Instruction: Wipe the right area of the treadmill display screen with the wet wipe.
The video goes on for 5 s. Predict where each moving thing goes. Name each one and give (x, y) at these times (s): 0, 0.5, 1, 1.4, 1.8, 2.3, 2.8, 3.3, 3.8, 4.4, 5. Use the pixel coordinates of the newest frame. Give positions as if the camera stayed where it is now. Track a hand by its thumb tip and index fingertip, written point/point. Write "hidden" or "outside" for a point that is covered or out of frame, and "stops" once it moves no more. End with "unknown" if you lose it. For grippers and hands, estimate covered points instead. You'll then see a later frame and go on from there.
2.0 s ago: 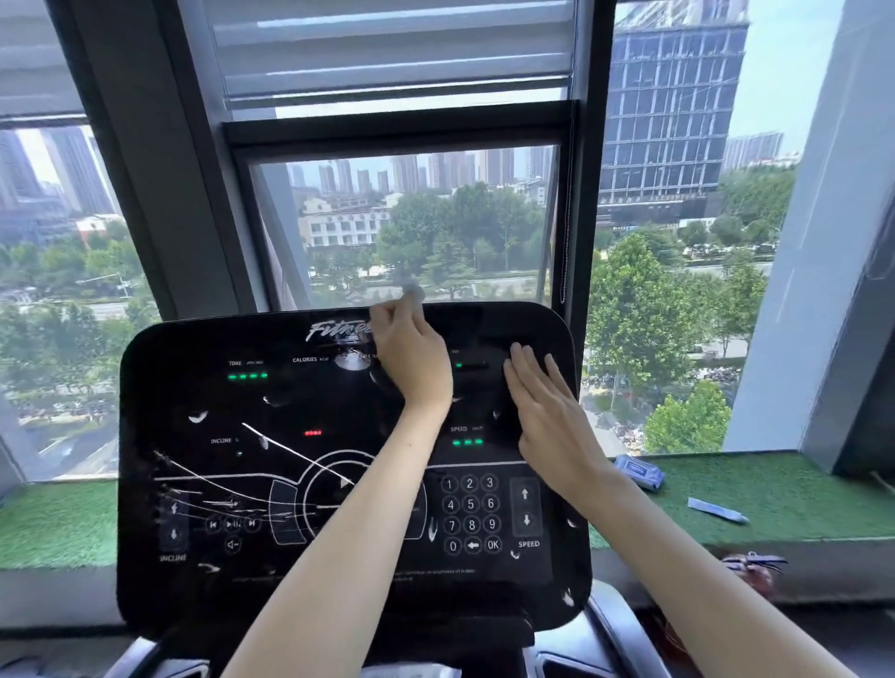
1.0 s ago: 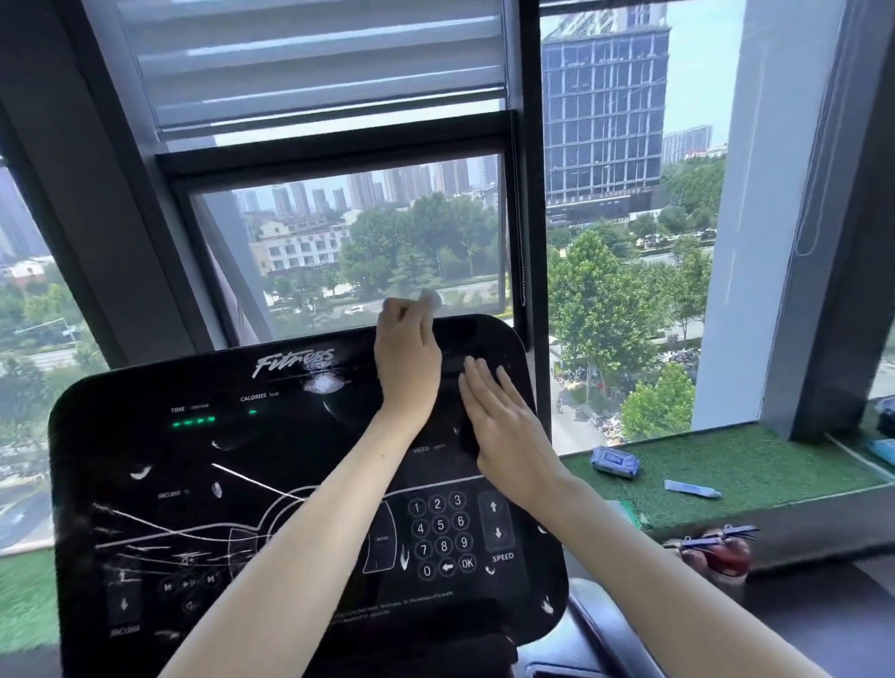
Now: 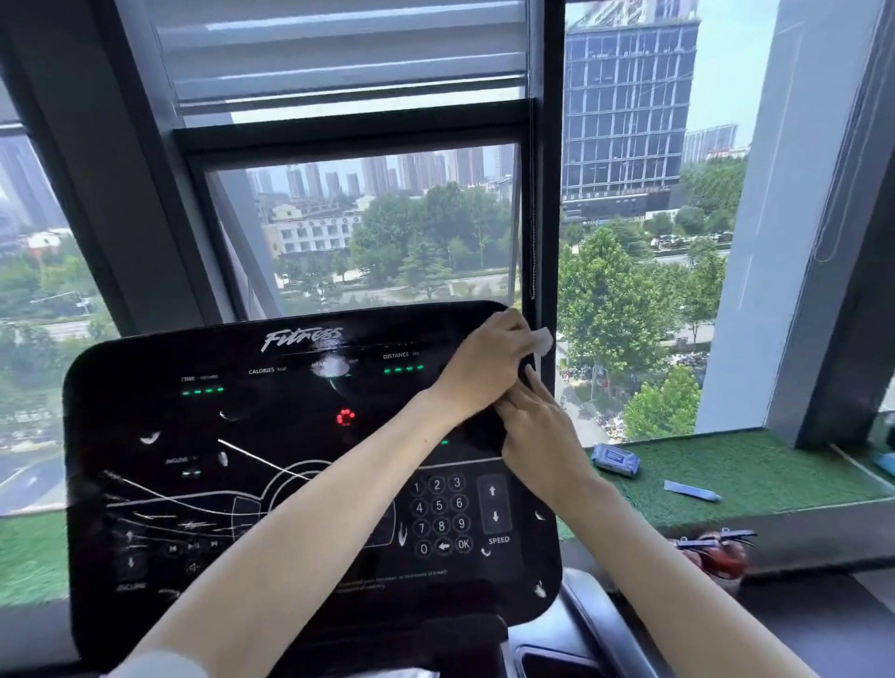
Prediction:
white folded wet wipe: (541, 341) (501, 352) (439, 317) (475, 308) (489, 295) (534, 338) (541, 386) (522, 356) (512, 339) (536, 389) (547, 410)
left hand: (537, 342)/(543, 350) (488, 350)/(485, 331) (420, 312)/(426, 312) (468, 318)/(476, 298) (465, 319)/(500, 283) (502, 348)/(541, 328) (508, 405)/(534, 397) (493, 375)/(523, 361) (494, 349)/(513, 336) (504, 398)/(541, 390) (515, 417)/(553, 410)
right hand: (523, 438)/(493, 397) (503, 361)/(511, 350) (497, 368)/(492, 347) (537, 418)/(524, 367) (551, 430)/(525, 371) (567, 465)/(534, 402) (564, 480)/(537, 404) (565, 487)/(537, 405) (586, 512)/(529, 433) (581, 541)/(537, 464) (573, 543)/(538, 462)

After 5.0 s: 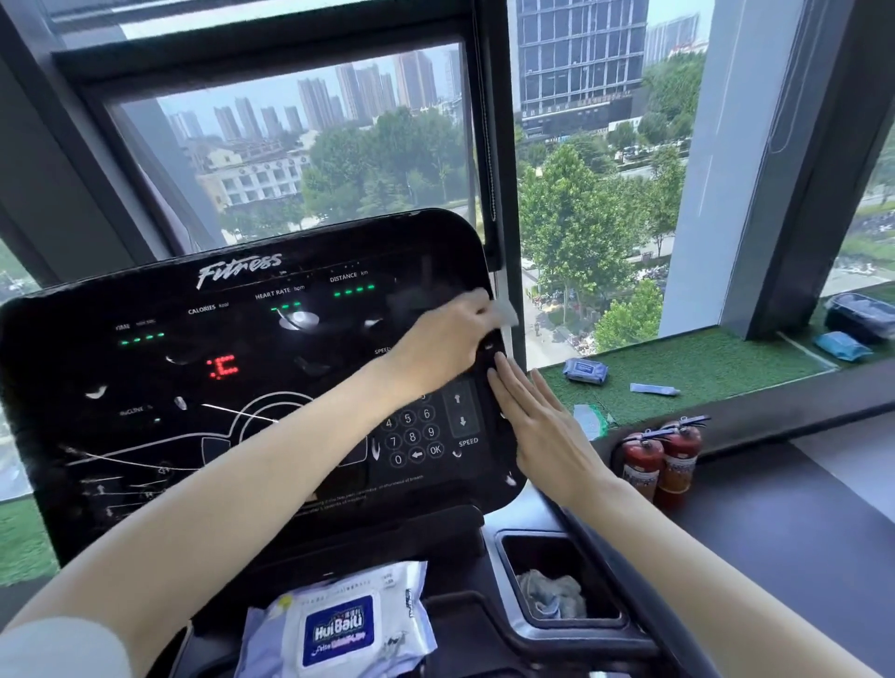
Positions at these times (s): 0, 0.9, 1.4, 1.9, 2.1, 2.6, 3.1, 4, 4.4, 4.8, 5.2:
white folded wet wipe: (502, 313) (511, 346) (507, 336) (515, 358) (528, 404) (512, 359) (536, 451) (528, 485) (506, 465) (424, 475) (525, 479)
left hand: (471, 325)/(508, 313) (483, 352)/(522, 345) (473, 349)/(508, 332) (473, 373)/(516, 356) (493, 408)/(530, 396) (482, 387)/(516, 366) (502, 449)/(536, 446) (498, 475)/(513, 486) (496, 464)/(507, 454) (419, 488)/(422, 474) (485, 481)/(502, 481)
right hand: (537, 434)/(498, 366) (533, 451)/(501, 393) (546, 476)/(513, 436) (544, 488)/(516, 453) (544, 489)/(515, 454) (556, 492)/(526, 468) (559, 494)/(555, 438) (571, 485)/(554, 425) (512, 465)/(515, 458) (521, 549)/(508, 539) (553, 537)/(538, 478)

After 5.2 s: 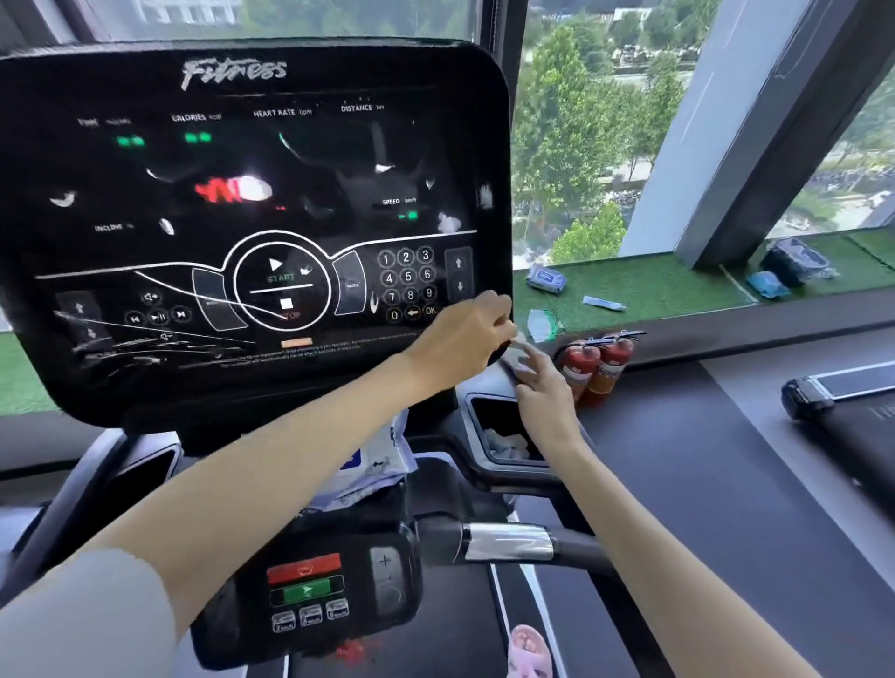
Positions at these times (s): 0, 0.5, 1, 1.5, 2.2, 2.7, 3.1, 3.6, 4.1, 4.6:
white folded wet wipe: (513, 341) (495, 351) (487, 361) (431, 349) (300, 371) (264, 372) (154, 391) (405, 345) (514, 303) (504, 108)
left hand: (476, 341)/(492, 342) (462, 350)/(482, 356) (464, 354)/(481, 367) (398, 349)/(430, 361) (272, 376)/(305, 372) (226, 376)/(266, 370) (117, 399)/(153, 393) (376, 353)/(405, 342) (478, 311)/(513, 309) (480, 114)/(514, 99)
right hand: (527, 392)/(520, 345) (529, 377)/(520, 329) (535, 368)/(527, 316) (531, 373)/(517, 326) (402, 412)/(372, 384) (363, 412)/(338, 385) (333, 416)/(310, 388) (456, 395)/(435, 362) (549, 352)/(530, 326) (520, 241)/(501, 179)

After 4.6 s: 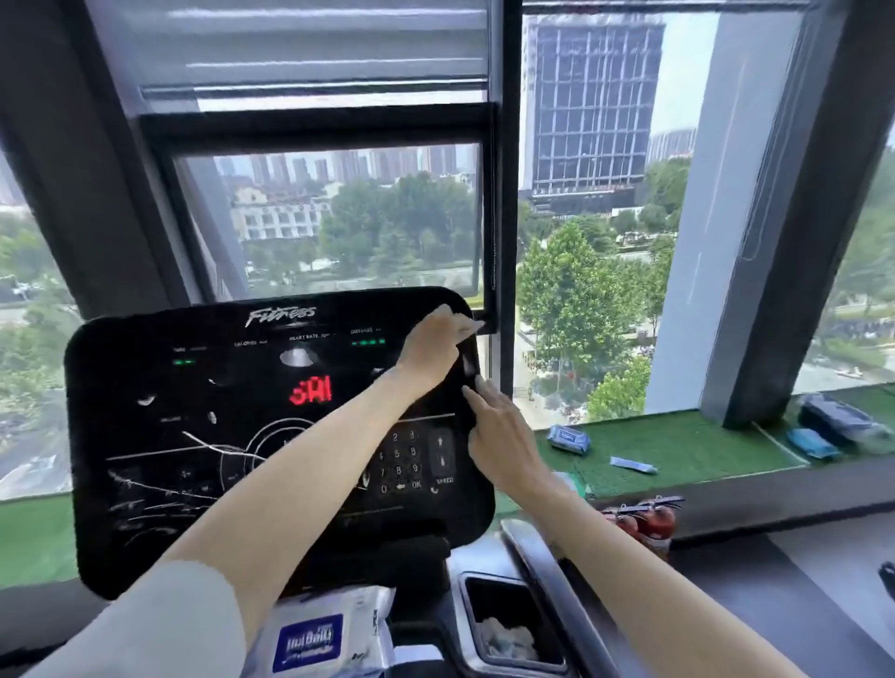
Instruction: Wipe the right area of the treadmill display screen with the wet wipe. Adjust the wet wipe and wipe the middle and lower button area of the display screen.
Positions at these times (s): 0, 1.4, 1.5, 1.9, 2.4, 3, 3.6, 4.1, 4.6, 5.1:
white folded wet wipe: (468, 326) (15, 401) (37, 410) (111, 408) (163, 417) (157, 423) (147, 434) (136, 414) (128, 348) (154, 356)
left hand: (450, 331)/(476, 319) (2, 405)/(12, 381) (18, 413)/(41, 388) (96, 410)/(105, 391) (172, 391)/(183, 389) (162, 391)/(172, 376) (151, 435)/(152, 433) (129, 419)/(120, 394) (110, 382)/(128, 350) (132, 393)/(151, 352)
right hand: (484, 424)/(467, 376) (111, 431)/(90, 398) (92, 421)/(80, 396) (129, 403)/(125, 390) (167, 392)/(184, 373) (165, 418)/(168, 398) (146, 414)/(166, 415) (187, 400)/(172, 389) (256, 431)/(235, 379) (268, 450)/(244, 395)

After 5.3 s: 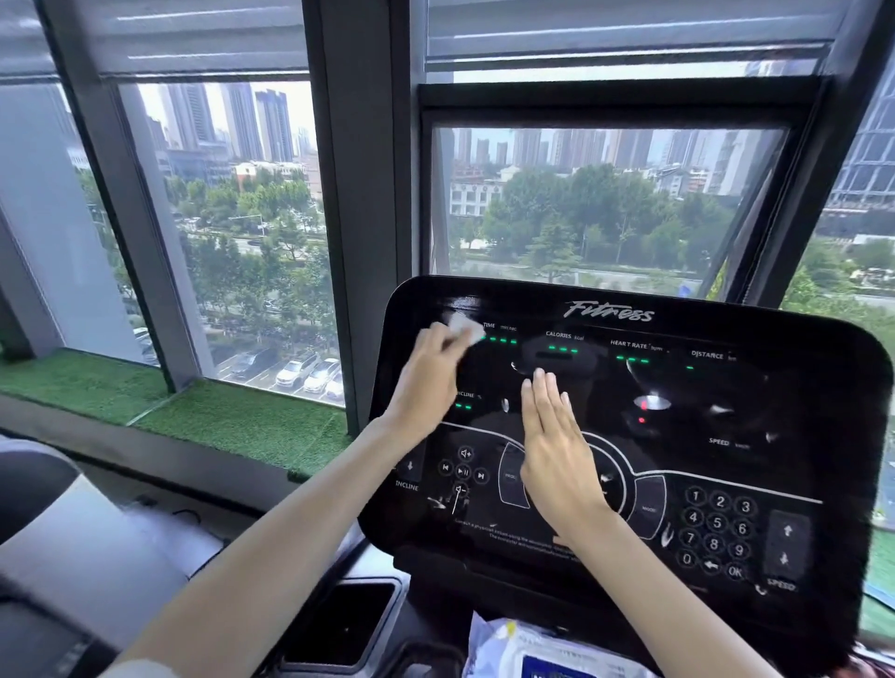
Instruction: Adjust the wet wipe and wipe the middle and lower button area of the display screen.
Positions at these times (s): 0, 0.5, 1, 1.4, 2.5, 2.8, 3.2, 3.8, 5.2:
white folded wet wipe: (466, 328) (424, 335) (426, 350) (451, 331) (476, 310) (502, 322) (510, 334) (470, 318) (644, 368)
left hand: (446, 361)/(468, 326) (419, 368)/(428, 334) (415, 381)/(427, 346) (445, 366)/(459, 330) (465, 347)/(481, 308) (489, 352)/(502, 318) (501, 365)/(516, 330) (476, 356)/(482, 310) (606, 390)/(645, 362)
right hand: (554, 464)/(540, 391) (549, 460)/(538, 390) (552, 456)/(537, 388) (551, 461)/(538, 391) (603, 461)/(592, 380) (609, 466)/(597, 391) (611, 463)/(597, 391) (608, 462)/(596, 392) (685, 490)/(675, 415)

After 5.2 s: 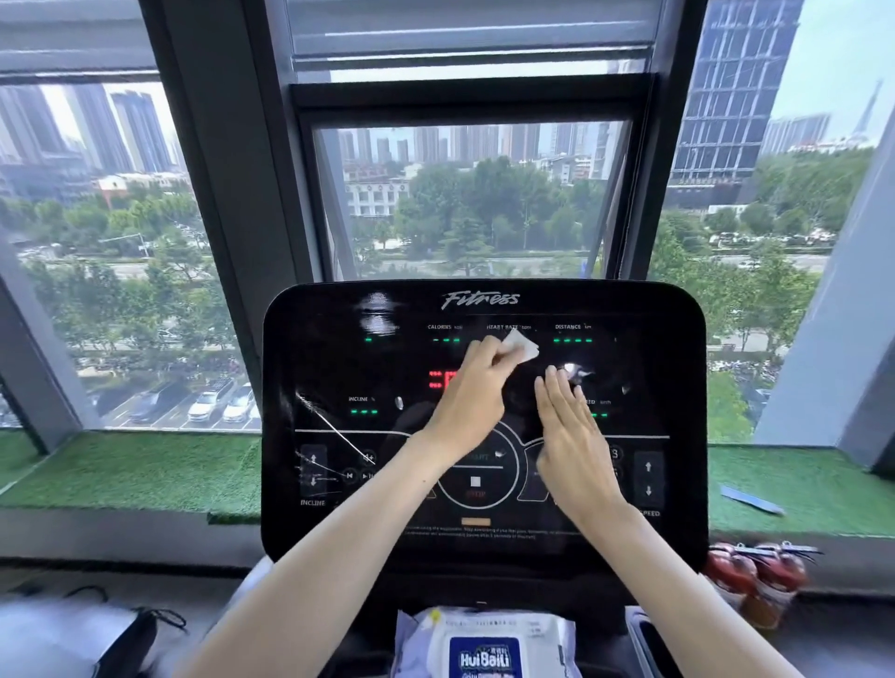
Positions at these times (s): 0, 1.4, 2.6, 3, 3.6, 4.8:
white folded wet wipe: (517, 347) (519, 318) (618, 350) (562, 334) (588, 398) (651, 377)
left hand: (488, 373)/(518, 341) (480, 337)/(512, 326) (569, 357)/(610, 346) (520, 362)/(561, 342) (542, 393)/(583, 395) (605, 377)/(650, 373)
right hand: (565, 450)/(549, 385) (570, 447)/(548, 382) (620, 475)/(607, 408) (617, 464)/(607, 398) (615, 476)/(606, 411) (640, 496)/(627, 422)

